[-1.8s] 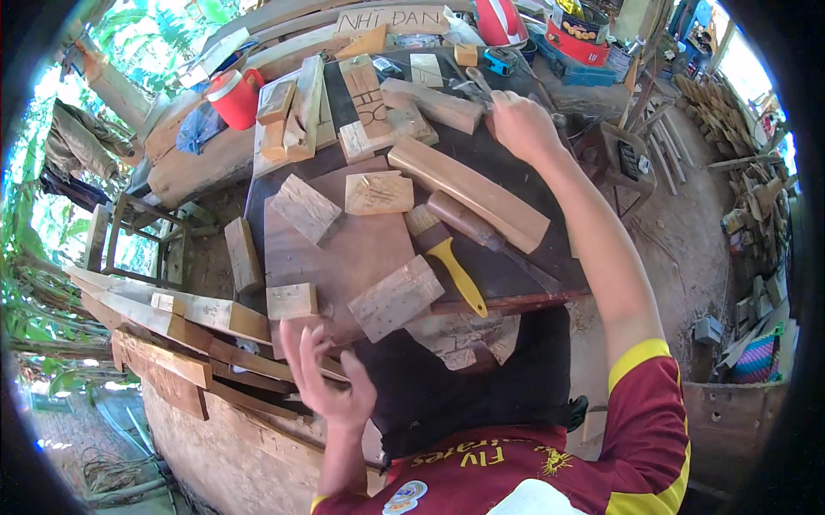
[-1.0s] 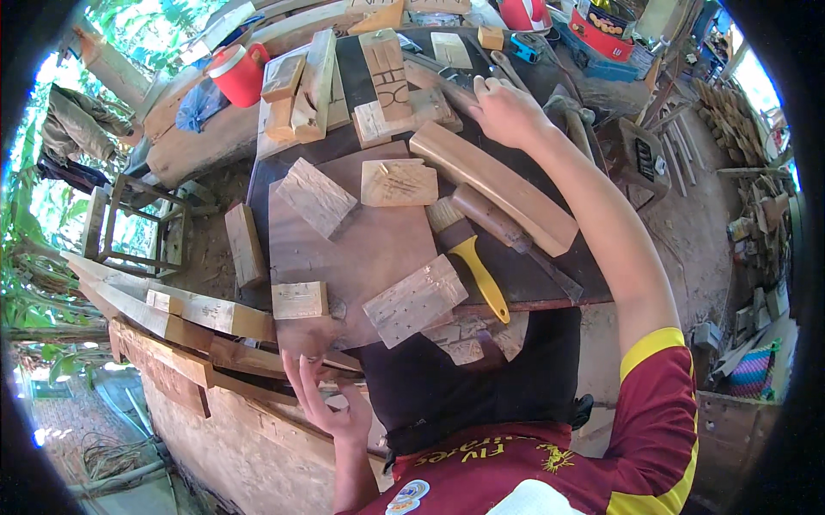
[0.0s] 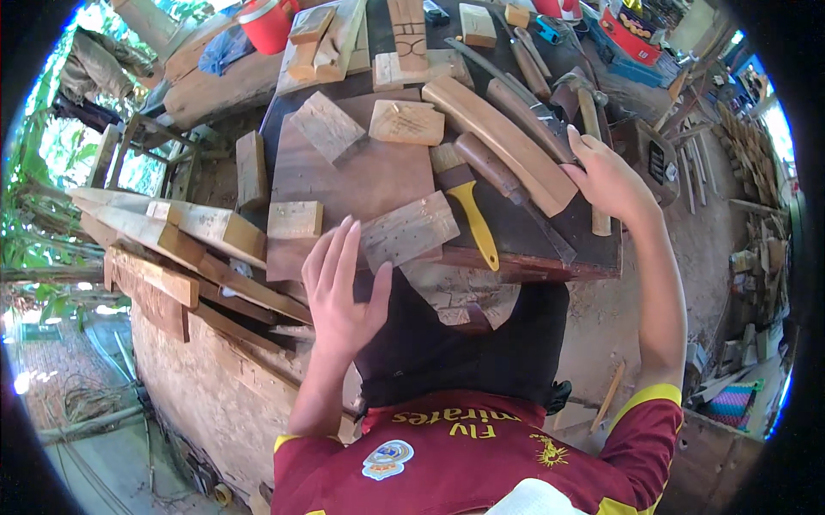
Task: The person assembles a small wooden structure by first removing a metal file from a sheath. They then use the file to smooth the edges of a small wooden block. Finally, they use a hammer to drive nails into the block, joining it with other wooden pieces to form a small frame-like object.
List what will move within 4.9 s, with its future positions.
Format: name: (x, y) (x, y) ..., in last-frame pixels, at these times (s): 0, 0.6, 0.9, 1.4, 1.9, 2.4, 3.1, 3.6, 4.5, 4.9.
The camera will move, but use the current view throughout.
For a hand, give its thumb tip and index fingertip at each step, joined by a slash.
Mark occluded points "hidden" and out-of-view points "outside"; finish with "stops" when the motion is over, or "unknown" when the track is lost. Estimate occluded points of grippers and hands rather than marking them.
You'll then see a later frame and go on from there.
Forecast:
wooden assembly with upright block marked in black: (411, 46) (411, 46) (417, 45) (383, 12) (377, 136) (351, 164) stops
claw hammer with wooden handle: (592, 135) (592, 135) (592, 135) (592, 135) (592, 135) (592, 135) (589, 131) (679, 145) (496, 195) (477, 209)
flat wooden plank with nail holes: (410, 232) (406, 218) (404, 206) (395, 215) (413, 198) stops
thin pale wooden slat: hidden hidden hidden hidden (258, 237) (253, 108) (383, 85) stops
left hand: (375, 265)/(358, 226) (376, 245)/(370, 221) (385, 238)/(375, 219) (389, 252)/(374, 237) (227, 296)/(214, 288) (238, 143)/(229, 145) (293, 52)/(342, 65) (309, 83)/(332, 93) (327, 79)/(356, 90) (328, 79)/(359, 88)
right hand: (568, 165)/(572, 128) (511, 145)/(509, 117) (406, 41)/(434, 15) outside (358, 131)/(363, 83) (439, 167)/(444, 125) (587, 190)/(603, 175) (636, 228)/(638, 200) (466, 184)/(482, 203) (446, 197)/(460, 212)

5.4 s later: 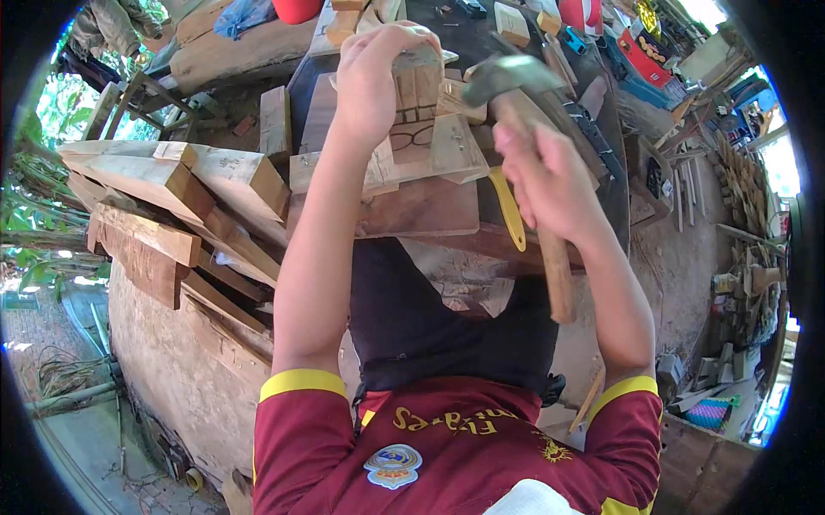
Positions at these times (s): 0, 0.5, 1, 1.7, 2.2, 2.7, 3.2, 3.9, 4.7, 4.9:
wooden assembly with upright block marked in black: (415, 126) (417, 126) (414, 128) (412, 133) (427, 138) (446, 137) (447, 142) (448, 141) (451, 137) (456, 138)
claw hammer with wooden handle: (532, 154) (542, 181) (563, 298) (525, 289) (519, 283) (551, 223) (541, 213) (546, 217) (532, 212) (573, 217)
left hand: (413, 48)/(430, 48) (414, 34)/(430, 55) (394, 20)/(413, 45) (406, 45)/(435, 78) (399, 46)/(435, 60) (436, 62)/(449, 78) (444, 61)/(441, 92) (438, 59)/(447, 84) (441, 60)/(436, 95) (442, 59)/(438, 95)
right hand: (504, 128)/(513, 162) (530, 156)/(522, 181) (565, 285)/(546, 292) (501, 291)/(498, 296) (500, 283)/(496, 291) (523, 231)/(515, 238) (513, 221)/(508, 220) (528, 221)/(517, 240) (516, 221)/(515, 224) (541, 228)/(527, 227)

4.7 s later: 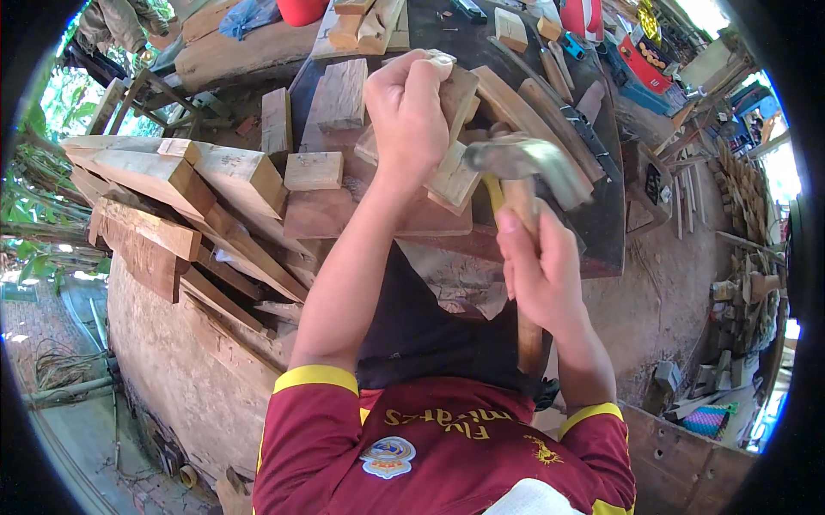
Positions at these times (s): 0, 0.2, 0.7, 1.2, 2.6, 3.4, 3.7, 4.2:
wooden assembly with upright block marked in black: (445, 139) (449, 141) (448, 144) (447, 144) (428, 151) (397, 147) (358, 142) (354, 133)
claw hammer with wooden handle: (522, 212) (561, 217) (585, 208) (554, 200) (551, 327) (597, 341) (582, 337) (530, 317)
left hand: (434, 64)/(430, 98) (435, 64)/(431, 98) (438, 62)/(451, 82) (445, 63)/(442, 96) (406, 59)/(440, 82) (352, 118)/(348, 100) (273, 117)/(291, 95) (266, 105)/(291, 84)
right hand: (507, 221)/(507, 225) (530, 227)/(517, 227) (561, 218)/(544, 208) (525, 209)/(521, 204) (523, 347)/(533, 324) (524, 397)/(549, 377) (517, 397)/(540, 377) (509, 364)/(523, 362)

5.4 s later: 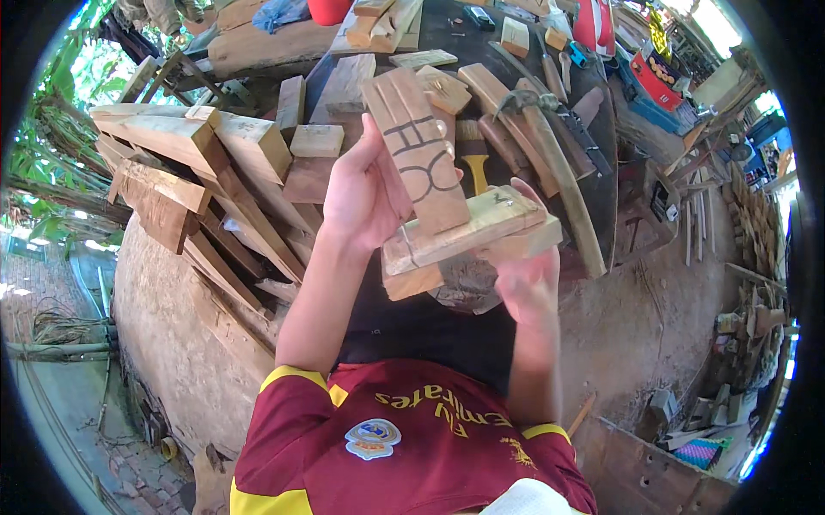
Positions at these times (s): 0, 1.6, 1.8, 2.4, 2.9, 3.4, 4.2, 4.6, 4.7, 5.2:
wooden assembly with upright block marked in black: (442, 200) (478, 242) (480, 234) (520, 190) (471, 69) (447, 76) (430, 139) (432, 132) (432, 129) (447, 129)
left hand: (373, 118)/(428, 99) (450, 200)/(493, 145) (465, 183)/(492, 145) (523, 117)/(515, 96) (427, 7)/(441, 13) (416, 24)/(410, 35) (373, 65)/(394, 41) (386, 58)/(396, 56) (388, 59)/(394, 64) (404, 88)/(426, 99)
right hand: (506, 268)/(526, 180) (513, 278)/(533, 225) (496, 278)/(547, 223) (550, 239)/(595, 198) (523, 74)/(539, 56) (478, 76)/(501, 63) (491, 190)/(497, 109) (465, 185)/(508, 120) (461, 179)/(511, 118) (492, 113)/(505, 95)

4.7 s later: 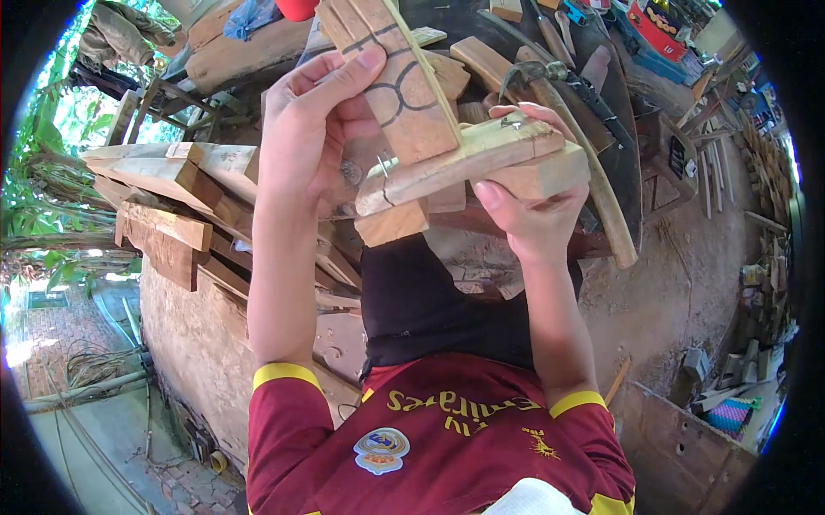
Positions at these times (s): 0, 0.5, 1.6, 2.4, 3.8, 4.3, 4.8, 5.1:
wooden assembly with upright block marked in black: (432, 131) (451, 125) (418, 112) (417, 107) (416, 125) (408, 129) (407, 104) (407, 107)
claw hammer with wooden handle: (583, 148) (583, 148) (568, 128) (629, 48) (534, 207) (519, 194) (545, 200) (505, 213)
left hand: (364, 57)/(374, 60) (392, 82)/(420, 89) (405, 85)/(375, 31) (427, 102)/(404, 69) (411, 114)/(404, 75) (416, 111)/(395, 69) (420, 160)/(354, 115) (412, 167)/(353, 135)
right hand: (474, 187)/(522, 105) (500, 109)/(511, 79) (594, 188)/(612, 168) (649, 92)/(634, 143) (520, 242)/(534, 215) (507, 226)/(519, 203) (523, 238)/(544, 202) (504, 249)/(520, 188)

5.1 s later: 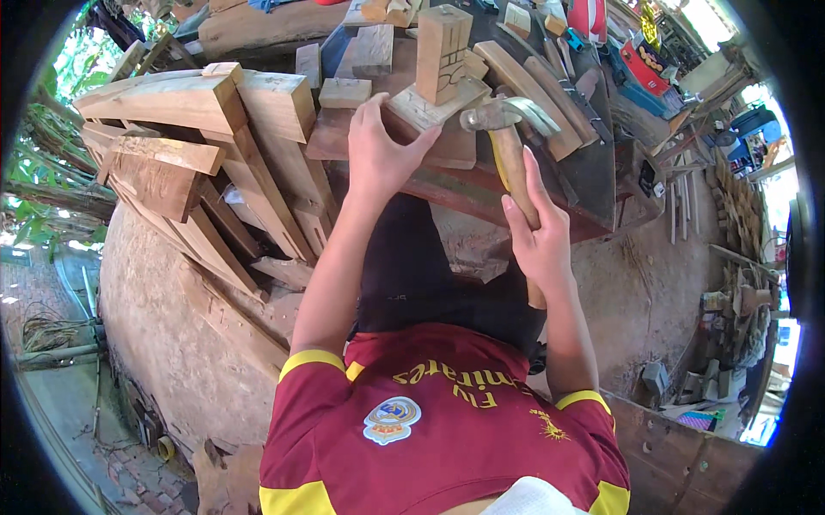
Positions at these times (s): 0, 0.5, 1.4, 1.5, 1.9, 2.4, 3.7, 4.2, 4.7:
claw hammer with wooden handle: (513, 167) (470, 129) (524, 184) (522, 184) (583, 125) (543, 129) (518, 142) (593, 111) (596, 119)
left hand: (432, 129)/(386, 93) (436, 132)/(395, 102) (409, 47)/(399, 43) (413, 5)/(432, 13) (476, 41)/(440, 39) (436, 20)/(435, 52) (424, 24)/(435, 54) (401, 18)/(428, 39) (417, 17)/(459, 23)
right hand: (509, 199)/(527, 150) (483, 166)/(477, 110) (513, 211)/(536, 166) (514, 212)/(534, 167) (564, 167)/(594, 122) (539, 178)/(560, 127) (526, 189)/(533, 134) (561, 163)/(590, 117) (560, 167)/(589, 122)

